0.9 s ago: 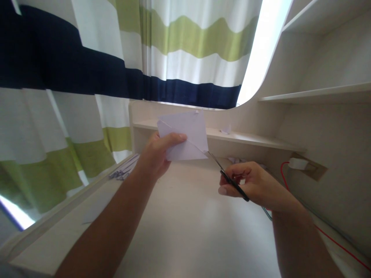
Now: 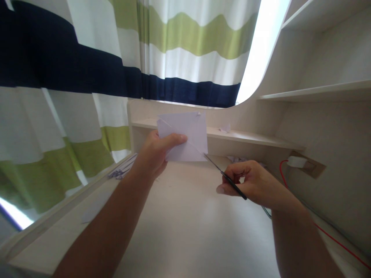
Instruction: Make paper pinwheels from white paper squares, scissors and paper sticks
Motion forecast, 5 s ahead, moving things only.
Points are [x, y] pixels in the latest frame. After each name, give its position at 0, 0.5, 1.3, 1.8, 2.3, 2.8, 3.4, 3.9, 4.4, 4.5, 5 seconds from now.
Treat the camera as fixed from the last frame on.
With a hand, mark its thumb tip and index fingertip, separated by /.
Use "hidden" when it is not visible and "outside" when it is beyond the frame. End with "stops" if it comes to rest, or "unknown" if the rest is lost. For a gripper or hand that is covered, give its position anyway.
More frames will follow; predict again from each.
white paper square with diagonal cuts: [183, 137] [182, 137] [181, 136] [181, 135] [182, 135] [181, 136] [210, 170] [218, 143] [210, 149] [207, 151] [197, 148]
black-handled scissors: [224, 175] [224, 174] [224, 174] [225, 174] [226, 174] [234, 165] [237, 154] [254, 143] [236, 149] [233, 150] [233, 154]
left hand: [190, 136]/[187, 129] [189, 135]/[186, 129] [189, 134]/[185, 128] [189, 135]/[184, 127] [189, 134]/[185, 128] [188, 136]/[184, 130] [210, 173]/[207, 171] [220, 168]/[216, 161] [205, 151]/[204, 150] [204, 152]/[203, 152] [202, 147]/[200, 142]
right hand: [217, 191]/[232, 192] [217, 191]/[234, 192] [217, 191]/[235, 192] [218, 190]/[237, 191] [218, 190]/[238, 191] [223, 178]/[237, 182] [219, 170]/[226, 167] [231, 147]/[233, 151] [217, 158]/[221, 162] [215, 161]/[218, 164] [218, 167]/[220, 168]

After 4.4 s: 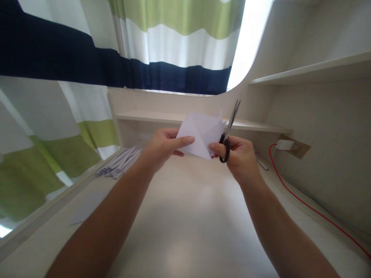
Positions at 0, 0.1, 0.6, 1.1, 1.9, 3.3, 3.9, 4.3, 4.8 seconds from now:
white paper square with diagonal cuts: [200, 136] [198, 138] [186, 135] [180, 129] [173, 122] stops
black-handled scissors: [228, 134] [224, 135] [224, 139] [228, 156] [229, 162] stops
left hand: [195, 138]/[194, 138] [193, 139]/[193, 140] [191, 134]/[189, 128] [188, 127]/[184, 120] [180, 115]/[175, 101] [185, 115]/[177, 110] [184, 114]/[177, 108] [184, 115]/[177, 106] [184, 116]/[176, 104]
right hand: [208, 145]/[212, 149] [206, 148]/[209, 151] [209, 154]/[212, 155] [221, 179]/[230, 174] [224, 183]/[237, 178] [221, 183]/[245, 178] stops

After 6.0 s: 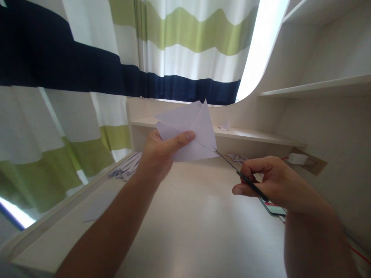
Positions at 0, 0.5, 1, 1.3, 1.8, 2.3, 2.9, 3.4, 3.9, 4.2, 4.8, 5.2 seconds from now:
white paper square with diagonal cuts: [188, 134] [185, 131] [207, 154] [205, 153] [202, 150] stops
black-handled scissors: [239, 173] [239, 172] [251, 151] [247, 156] [242, 160] [237, 158] [235, 159] [235, 159] [236, 159] [236, 158] stops
left hand: [197, 130]/[191, 119] [193, 129]/[188, 120] [213, 157]/[208, 154] [209, 155]/[205, 153] [208, 152]/[204, 149] [207, 154]/[204, 150] [207, 156]/[205, 150] [207, 157]/[205, 151] [207, 154]/[205, 147] [208, 154]/[206, 146] stops
right hand: [231, 191]/[255, 190] [232, 190]/[252, 187] [235, 169]/[245, 169] [234, 175]/[248, 175] [232, 173]/[249, 176] [229, 168]/[252, 172] [228, 167]/[249, 172] [227, 170]/[250, 174] [226, 170]/[249, 174] [227, 168]/[248, 172] stops

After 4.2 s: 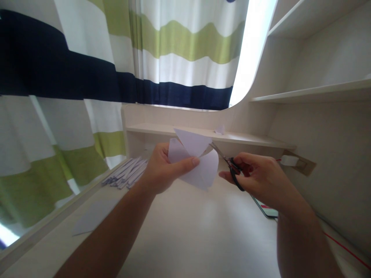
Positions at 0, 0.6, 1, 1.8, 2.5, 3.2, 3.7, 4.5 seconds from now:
white paper square with diagonal cuts: [195, 159] [195, 159] [195, 159] [194, 159] [198, 179] [198, 190] [200, 192] [202, 197]
black-handled scissors: [228, 163] [229, 162] [228, 161] [233, 165] [223, 173] [221, 178] [221, 179] [224, 177]
left hand: [201, 161]/[199, 153] [201, 161]/[199, 154] [203, 161]/[200, 153] [199, 160]/[197, 154] [201, 175]/[199, 182] [201, 188]/[198, 194] [198, 193]/[195, 199] [199, 199]/[200, 202]
right hand: [220, 174]/[240, 177] [220, 174]/[239, 176] [220, 173]/[240, 176] [221, 178]/[237, 180] [223, 184]/[239, 188] [228, 186]/[235, 190] [227, 188]/[235, 190] [224, 189]/[239, 192]

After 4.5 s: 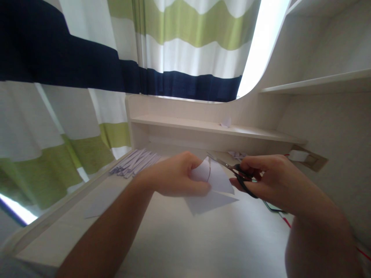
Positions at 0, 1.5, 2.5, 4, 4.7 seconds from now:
white paper square with diagonal cuts: [209, 188] [230, 162] [201, 188] [175, 205] [162, 202]
black-handled scissors: [231, 170] hidden [212, 161] [184, 177] hidden
left hand: [205, 189]/[206, 193] [222, 156]/[215, 151] [199, 181]/[201, 181] [173, 204]/[173, 206] [162, 202]/[164, 201]
right hand: [230, 181]/[246, 185] [247, 141]/[259, 141] [205, 170]/[209, 165] [190, 182]/[194, 181] [153, 169]/[155, 165]

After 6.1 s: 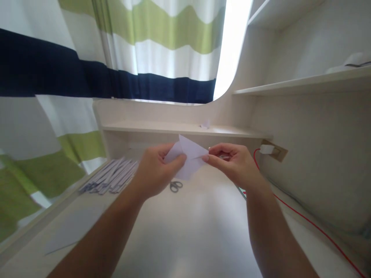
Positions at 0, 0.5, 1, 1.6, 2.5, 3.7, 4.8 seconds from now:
white paper square with diagonal cuts: [187, 157] [189, 163] [188, 162] [182, 167] [179, 163] [180, 166] [185, 168]
small thin white-tipped stick: [206, 157] [213, 149] [210, 152] [201, 161] [211, 153] [204, 165] [199, 164]
left hand: [185, 156]/[185, 154] [188, 161]/[188, 160] [188, 161]/[188, 161] [187, 167]/[186, 166] [186, 163]/[185, 160] [188, 163]/[185, 165] [191, 163]/[190, 163]
right hand: [203, 155]/[206, 155] [205, 159]/[208, 159] [205, 159]/[205, 159] [197, 170]/[198, 171] [211, 154]/[214, 149] [204, 168]/[208, 162] [200, 167]/[205, 162]

